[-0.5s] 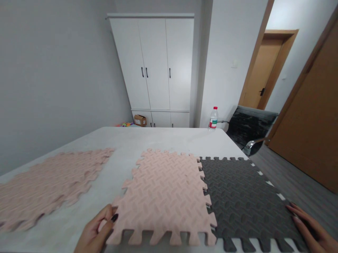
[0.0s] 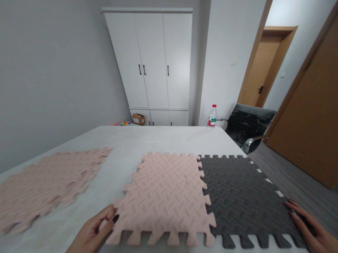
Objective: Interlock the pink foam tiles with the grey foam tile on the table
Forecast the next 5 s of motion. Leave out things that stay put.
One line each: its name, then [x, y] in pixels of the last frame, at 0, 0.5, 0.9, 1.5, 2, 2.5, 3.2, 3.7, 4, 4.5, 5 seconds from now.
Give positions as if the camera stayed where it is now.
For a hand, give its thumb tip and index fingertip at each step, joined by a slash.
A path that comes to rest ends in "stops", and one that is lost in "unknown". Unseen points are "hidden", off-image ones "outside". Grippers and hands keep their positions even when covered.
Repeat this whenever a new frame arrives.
pink foam tile: [53, 180] [53, 180] [53, 180] [53, 180] [53, 180] [53, 180] [53, 180] [52, 170] [51, 165] [201, 129] [212, 142]
left hand: [115, 217]/[106, 227] [131, 215]/[127, 215] [201, 235]/[204, 212] [206, 226]/[209, 215] [207, 223]/[208, 213] [210, 225]/[211, 216] [149, 236]/[154, 207] unknown

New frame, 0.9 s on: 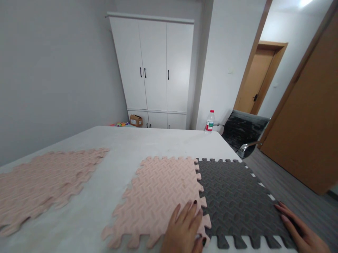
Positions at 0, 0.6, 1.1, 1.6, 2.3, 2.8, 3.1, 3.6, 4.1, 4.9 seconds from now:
pink foam tile: [163, 195] [164, 195] [162, 193] [164, 195] [168, 193] [165, 188] stops
pink foam tile: [49, 180] [49, 180] [49, 180] [49, 180] [49, 180] [46, 171] [44, 165] [199, 133] [210, 146] [211, 146]
left hand: [198, 235]/[202, 213] [203, 228]/[206, 217] [204, 224]/[205, 215] [206, 226]/[207, 218] [148, 236]/[154, 208] unknown
right hand: [283, 221]/[277, 208] [213, 173]/[208, 162] [182, 171]/[186, 160] [184, 171]/[186, 160] [183, 173]/[186, 164] [184, 174]/[186, 165] [185, 170]/[186, 163] [239, 135]/[231, 135] [235, 154]/[236, 150] [231, 156]/[228, 151]

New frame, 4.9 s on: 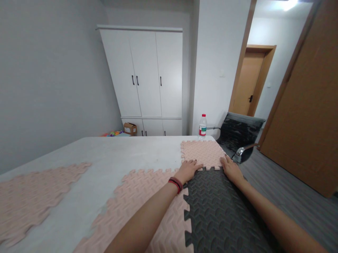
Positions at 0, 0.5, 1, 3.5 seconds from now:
pink foam tile: [31, 195] [31, 195] [31, 195] [101, 142]
left hand: [195, 169]/[203, 166] [202, 173]/[202, 167] [205, 175]/[204, 169] [83, 163]/[79, 167]
right hand: [224, 164]/[221, 158] [216, 165]/[221, 158] [224, 152]/[225, 150] [221, 163]/[218, 159]

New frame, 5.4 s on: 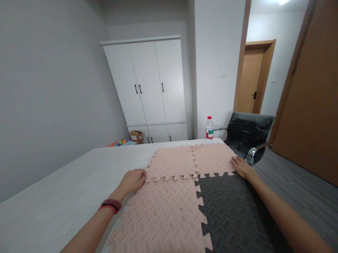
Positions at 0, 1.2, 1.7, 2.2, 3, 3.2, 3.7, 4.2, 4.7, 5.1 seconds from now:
left hand: [145, 176]/[145, 177] [170, 175]/[171, 165] [169, 173]/[171, 166] unknown

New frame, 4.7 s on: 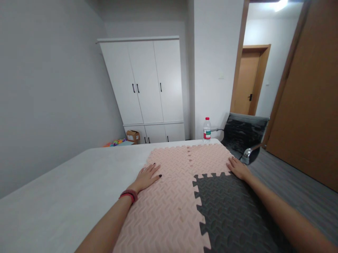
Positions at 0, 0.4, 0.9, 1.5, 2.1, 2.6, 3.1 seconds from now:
left hand: [160, 176]/[159, 167] [181, 168]/[180, 159] [193, 165]/[192, 158] [192, 156]/[191, 151] [192, 152]/[191, 148] [193, 153]/[192, 149] [195, 171]/[195, 163]

